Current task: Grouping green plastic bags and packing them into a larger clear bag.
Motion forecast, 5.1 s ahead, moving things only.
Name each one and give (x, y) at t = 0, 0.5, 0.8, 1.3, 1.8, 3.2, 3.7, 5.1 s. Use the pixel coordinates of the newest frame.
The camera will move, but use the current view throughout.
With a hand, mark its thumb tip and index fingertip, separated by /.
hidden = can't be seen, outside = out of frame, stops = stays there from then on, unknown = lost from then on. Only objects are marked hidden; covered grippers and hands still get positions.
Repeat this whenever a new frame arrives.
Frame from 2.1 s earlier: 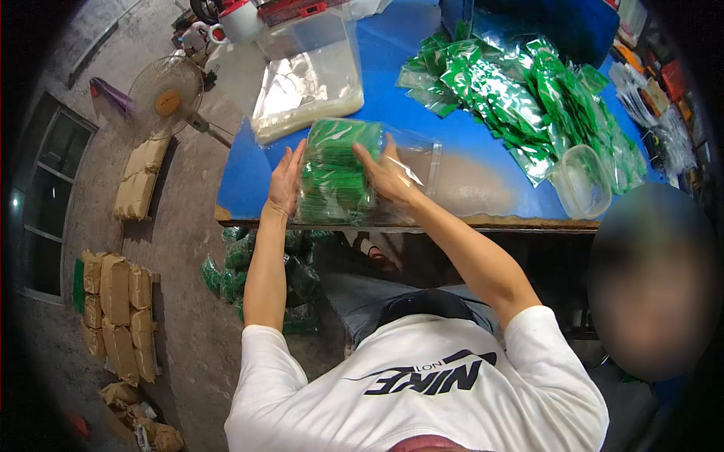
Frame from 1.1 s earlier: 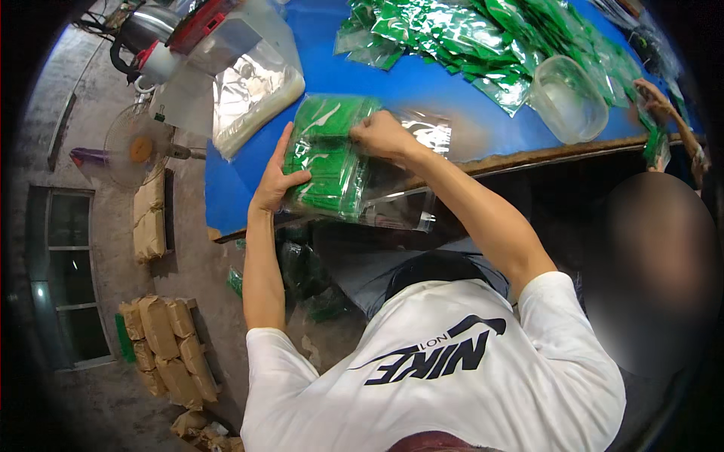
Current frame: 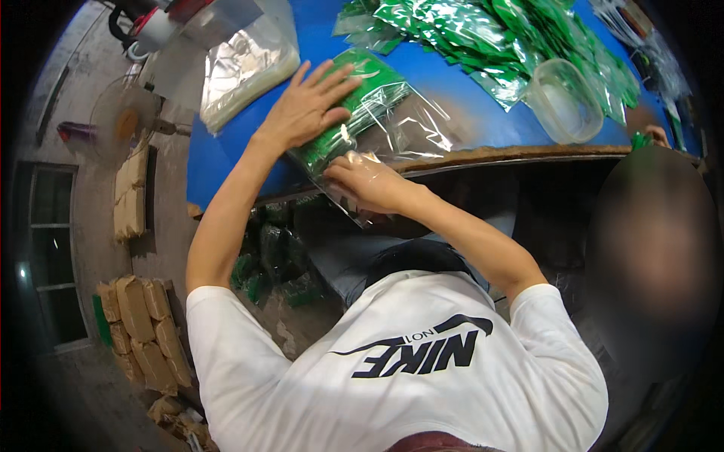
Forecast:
clear bag packed with green bags: (353, 113) (338, 107) (340, 110) (332, 112) (349, 105) (334, 116) (333, 103) (347, 144)
left hand: (339, 106)/(350, 75) (353, 201)/(309, 181) (335, 213)/(314, 204) (310, 224)/(298, 218) (294, 117)/(281, 104) (290, 184)/(286, 183) (221, 102)/(229, 96) (267, 168)/(280, 185)
right hand: (338, 189)/(334, 179) (328, 164)/(326, 156) (325, 170)/(325, 163) (324, 219)/(323, 211) (445, 249)/(447, 240) (435, 115)/(431, 106) (400, 4)/(398, 10) (420, 111)/(427, 136)

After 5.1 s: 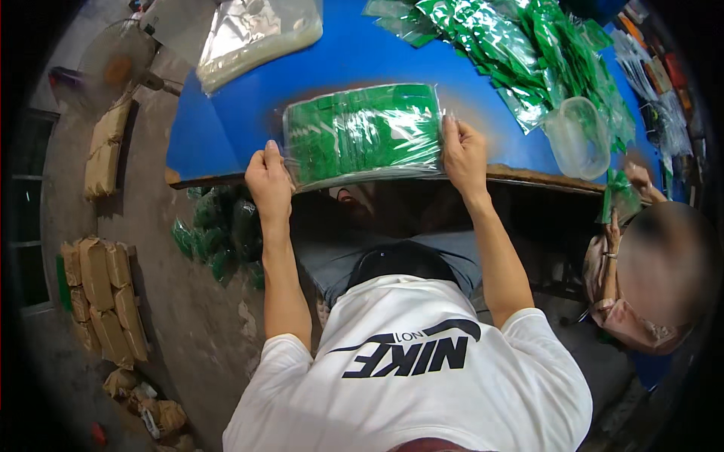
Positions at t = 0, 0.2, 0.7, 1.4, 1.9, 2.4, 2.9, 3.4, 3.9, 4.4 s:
clear bag packed with green bags: (363, 133) (359, 137) (356, 138) (275, 233) hidden hidden hidden hidden hidden hidden
stack of small green bags: hidden hidden hidden hidden hidden hidden hidden hidden (324, 176) (356, 165)
loose pile of small green bags: (464, 28) (464, 28) (464, 28) (464, 28) (475, 22) (434, 61) (421, 30) (408, 38) (413, 33) (413, 33)
left hand: (266, 142)/(277, 163) (277, 152)/(281, 174) (307, 127)/(266, 121) (258, 235)/(283, 214) (207, 268)/(223, 250) (205, 236)/(226, 217) (396, 214)/(400, 206) (341, 189)/(359, 191) (335, 187)/(332, 176) (343, 192)/(328, 173)
right hand: (446, 116)/(445, 143) (439, 120)/(446, 137) (393, 83)/(433, 65) (412, 103)/(422, 56) (465, 46)/(499, 36) (416, 42)/(449, 20) (393, 66)/(415, 29) (407, 150)/(403, 98) (384, 134)/(386, 98) (379, 98)/(386, 98)

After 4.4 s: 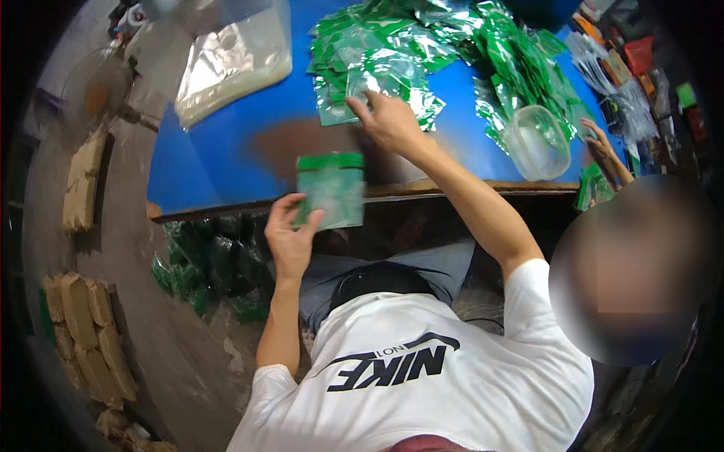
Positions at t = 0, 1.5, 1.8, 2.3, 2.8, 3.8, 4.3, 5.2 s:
stack of small green bags: (330, 191) (311, 207) (340, 203) (327, 239) (277, 223) (304, 221) (288, 210) (287, 210)
loose pile of small green bags: (373, 62) (373, 62) (373, 62) (373, 62) (373, 62) (360, 73) (363, 79) (363, 79)
small bunch of green bags: hidden (408, 115) (402, 112) (373, 155) (363, 189) hidden hidden hidden
left hand: (319, 217)/(304, 200) (317, 230)/(314, 214) (338, 224)/(334, 205) (332, 241)/(328, 222) (285, 240)/(266, 208) (309, 241)/(305, 219) (297, 224)/(288, 205) (297, 232)/(296, 213)
right hand: (349, 126)/(356, 126) (376, 206)/(387, 168) (385, 152)/(400, 118) (385, 194)/(380, 181) (376, 200)/(368, 174) (330, 104)/(357, 91) (333, 186)/(318, 172) (321, 180)/(320, 178)

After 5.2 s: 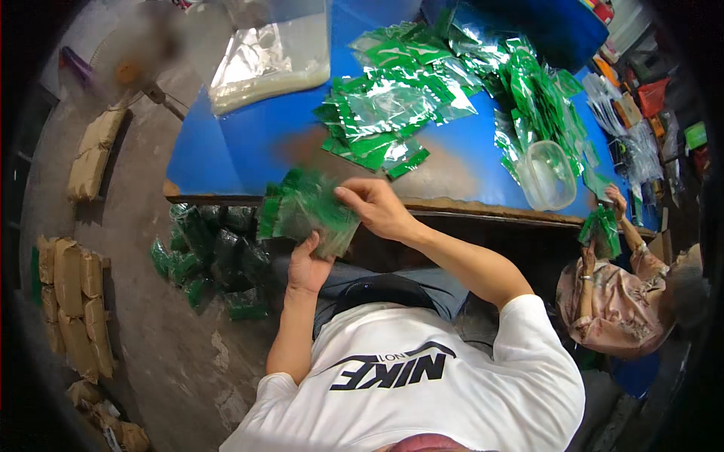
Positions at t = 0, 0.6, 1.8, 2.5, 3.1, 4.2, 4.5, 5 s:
stack of small green bags: (308, 211) (306, 226) (313, 210) (307, 215) (314, 219) (321, 211) (317, 214) (291, 224)
small bunch of green bags: hidden hidden hidden (353, 132) (353, 132) (353, 132) (353, 132) (319, 156)
small clear bag with green header: hidden hidden hidden hidden hidden (396, 148) (378, 167) (358, 185)
left hand: (314, 234)/(315, 217) (311, 247)/(307, 228) (320, 230)/(314, 214) (304, 235)/(301, 211) (316, 228)/(312, 214) (326, 236)/(322, 213) (315, 238)/(315, 219) (288, 258)/(291, 233)
right hand: (346, 187)/(343, 186) (337, 174)/(339, 154) (351, 174)/(359, 159) (339, 206)/(340, 197) (354, 166)/(359, 161) (386, 170)/(390, 143) (349, 183)/(349, 167) (349, 146)/(351, 142)

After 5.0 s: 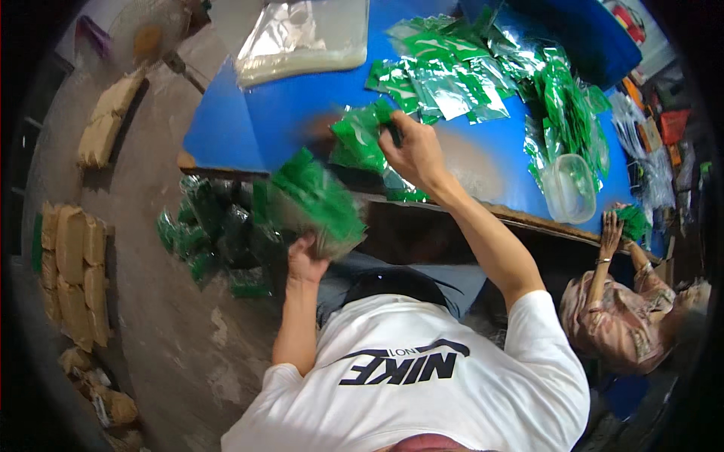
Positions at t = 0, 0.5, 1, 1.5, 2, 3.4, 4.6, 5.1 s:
stack of small green bags: (313, 203) (301, 211) (275, 218) (305, 188) (327, 197) (347, 180) (341, 202) (334, 197)
small clear bag with green header: (405, 181) (405, 181) (405, 181) (405, 181) (377, 181) hidden hidden hidden
left hand: (307, 238)/(312, 212) (300, 250)/(300, 217) (275, 242)/(281, 210) (292, 219)/(306, 195) (316, 222)/(317, 202) (336, 221)/(349, 191) (308, 237)/(328, 216) (319, 230)/(331, 207)
right hand: (387, 130)/(388, 126) (338, 148)/(357, 141) (355, 186)/(345, 154) (352, 181)/(359, 176) (370, 152)/(368, 180) (415, 159)/(410, 150) (403, 177)/(424, 138) (402, 161)/(413, 125)

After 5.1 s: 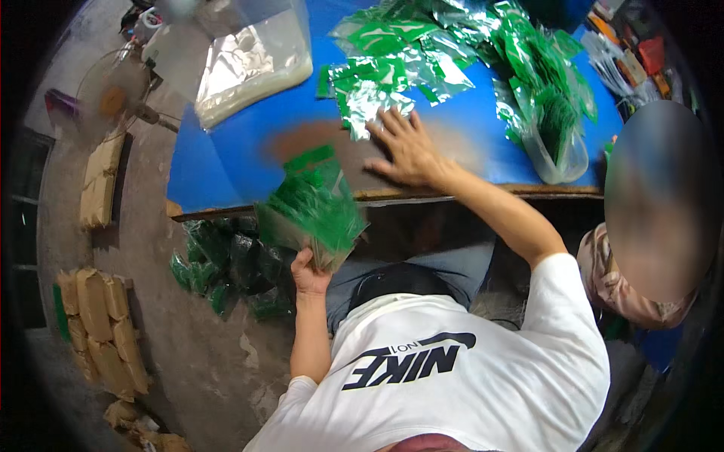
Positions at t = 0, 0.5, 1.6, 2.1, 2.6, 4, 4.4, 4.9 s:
stack of small green bags: (313, 212) (331, 209) (309, 200) (360, 122) (376, 115) (365, 127) (389, 144) (405, 175)
loose pile of small green bags: (393, 66) (404, 62) (429, 48) (443, 56) stops
left hand: (305, 249)/(315, 222) (325, 242)/(326, 218) (291, 243)/(301, 214) (356, 151)/(348, 117) (352, 122)/(345, 104) (363, 152)/(355, 115) (384, 164)/(385, 120) (382, 136)/(360, 113)
right hand: (370, 162)/(374, 122) (385, 116)/(391, 76) (409, 85)/(418, 67) (374, 165)/(389, 104) (372, 143)/(391, 101) (375, 124)/(385, 112) (378, 144)/(406, 74) (411, 164)/(404, 149)

